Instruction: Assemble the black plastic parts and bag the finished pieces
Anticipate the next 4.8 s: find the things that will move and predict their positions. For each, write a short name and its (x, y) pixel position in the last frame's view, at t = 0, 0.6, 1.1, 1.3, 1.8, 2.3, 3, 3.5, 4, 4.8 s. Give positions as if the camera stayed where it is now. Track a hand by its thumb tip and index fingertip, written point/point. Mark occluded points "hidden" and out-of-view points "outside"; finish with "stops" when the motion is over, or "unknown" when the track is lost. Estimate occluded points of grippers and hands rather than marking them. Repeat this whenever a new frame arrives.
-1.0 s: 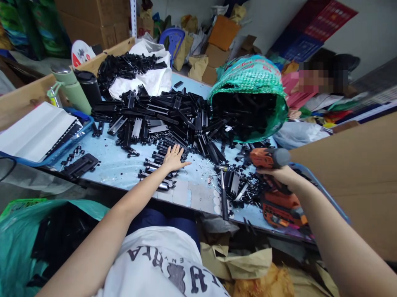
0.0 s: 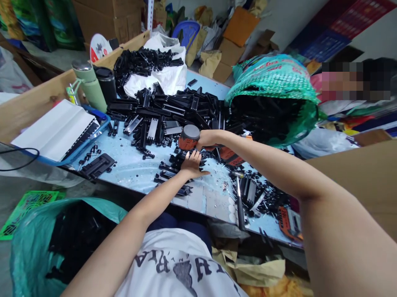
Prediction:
orange cordless drill: (210, 144) (201, 159) (186, 173) (186, 184) (213, 188) (244, 157) (240, 163) (240, 179) (235, 197) (318, 223)
left hand: (211, 173)/(201, 156) (203, 189)/(192, 170) (202, 188)/(193, 170) (201, 189)/(195, 169) (199, 187)/(194, 168) (195, 163)/(194, 152) (198, 174)/(195, 162) (192, 199)/(187, 176) (188, 199)/(185, 179) (189, 200)/(187, 180)
right hand: (199, 151)/(200, 151) (193, 163)/(192, 162) (179, 174)/(180, 170) (180, 180)/(181, 175) (196, 180)/(195, 174) (220, 157)/(223, 156) (218, 168)/(219, 166) (217, 180)/(218, 176) (212, 192)/(212, 186) (271, 193)/(271, 194)

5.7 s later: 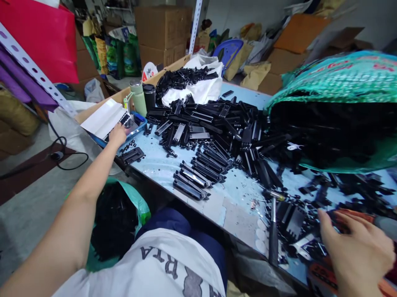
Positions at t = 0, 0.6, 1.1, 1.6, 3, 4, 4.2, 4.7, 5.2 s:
smartphone with pink and black back: hidden (130, 125) (126, 124) (132, 120) (198, 189) (199, 190) stops
left hand: (127, 131)/(125, 127) (128, 134)/(127, 122) (124, 133)/(119, 125) (122, 119)/(125, 122) (185, 181)/(204, 185) (186, 185)/(199, 187) stops
right hand: (324, 216)/(338, 197) (276, 205)/(282, 203) (269, 208)/(272, 208) (238, 192)/(239, 189) (225, 207)/(216, 189) (202, 213)/(206, 191) (201, 216)/(201, 197) (206, 232)/(198, 214) (205, 213)/(206, 192)

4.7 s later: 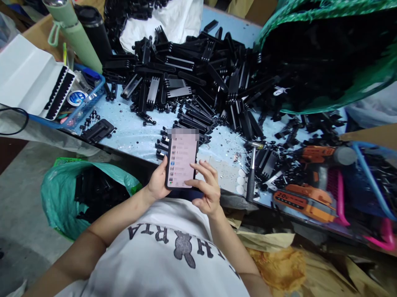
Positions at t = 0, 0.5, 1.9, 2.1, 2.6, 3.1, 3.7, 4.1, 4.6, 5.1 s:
left hand: (167, 157)/(184, 153) (168, 158)/(184, 155) (168, 157)/(183, 154) (168, 157)/(183, 154) (167, 157)/(183, 154) (168, 158)/(184, 155) (168, 160)/(183, 157) (170, 162)/(189, 161) stops
right hand: (195, 205)/(185, 184) (192, 183)/(191, 160) (189, 187)/(186, 168) (189, 186)/(186, 167) (189, 186)/(186, 168) (190, 187)/(186, 169) (190, 190)/(187, 170) (197, 185)/(207, 152) (192, 184)/(189, 161) (198, 181)/(201, 152)

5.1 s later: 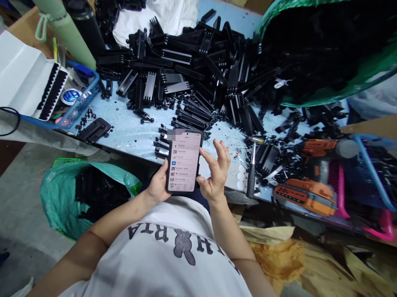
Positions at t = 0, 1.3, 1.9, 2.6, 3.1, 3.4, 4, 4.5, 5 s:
smartphone with pink and black back: (184, 162) (183, 158) (202, 143) (187, 154) (188, 156) (187, 157) (183, 157) stops
left hand: (168, 160)/(187, 157) (167, 153)/(189, 153) (187, 139)/(205, 138) (170, 150)/(190, 148) (172, 154)/(192, 150) (171, 155)/(193, 152) (168, 154)/(186, 150) stops
right hand: (197, 180)/(200, 149) (202, 197)/(193, 169) (46, 259)/(41, 262) (208, 160)/(203, 154) (194, 166)/(198, 159) (192, 168)/(197, 159) (205, 176)/(200, 161) (202, 187)/(188, 169) (204, 193)/(188, 172)

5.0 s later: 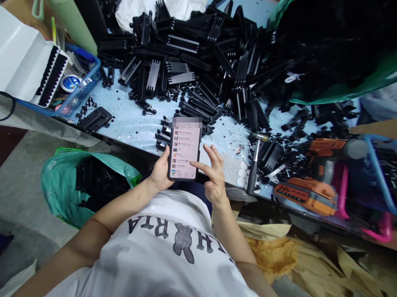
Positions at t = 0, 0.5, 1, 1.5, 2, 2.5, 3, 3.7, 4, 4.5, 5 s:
left hand: (169, 146)/(187, 142) (169, 147)/(188, 143) (169, 148)/(187, 144) (170, 148)/(189, 145) (169, 147)/(187, 144) (166, 145)/(185, 143) (170, 149)/(187, 146) (171, 150)/(190, 150) (171, 150)/(189, 150) (179, 168)/(186, 149) (164, 146)/(184, 144)
right hand: (206, 187)/(190, 165) (206, 183)/(191, 162) (206, 180)/(193, 159) (209, 184)/(193, 161) (204, 182)/(194, 158) (209, 202)/(194, 170) (190, 172)/(197, 144) (188, 166)/(208, 134) (197, 165)/(215, 138) (196, 172)/(195, 155) (185, 171)/(191, 151)

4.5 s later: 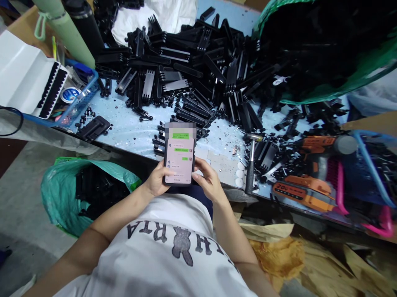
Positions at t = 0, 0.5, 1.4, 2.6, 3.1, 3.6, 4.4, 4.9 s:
smartphone with pink and black back: (180, 155) (177, 153) (178, 153) (157, 151) (95, 108) (61, 74) (67, 60) (74, 65)
left hand: (175, 171)/(182, 152) (161, 151)/(180, 147) (161, 151)/(181, 150) (140, 148)/(167, 149) (101, 125)/(91, 113) (75, 97)/(42, 72) (87, 83)/(47, 55) (92, 85)/(57, 60)
right hand: (192, 174)/(191, 158) (181, 174)/(187, 154) (180, 174)/(187, 155) (190, 171)/(193, 156) (188, 170)/(191, 157) (187, 168)/(189, 156) (178, 166)/(181, 154) (177, 165)/(180, 154)

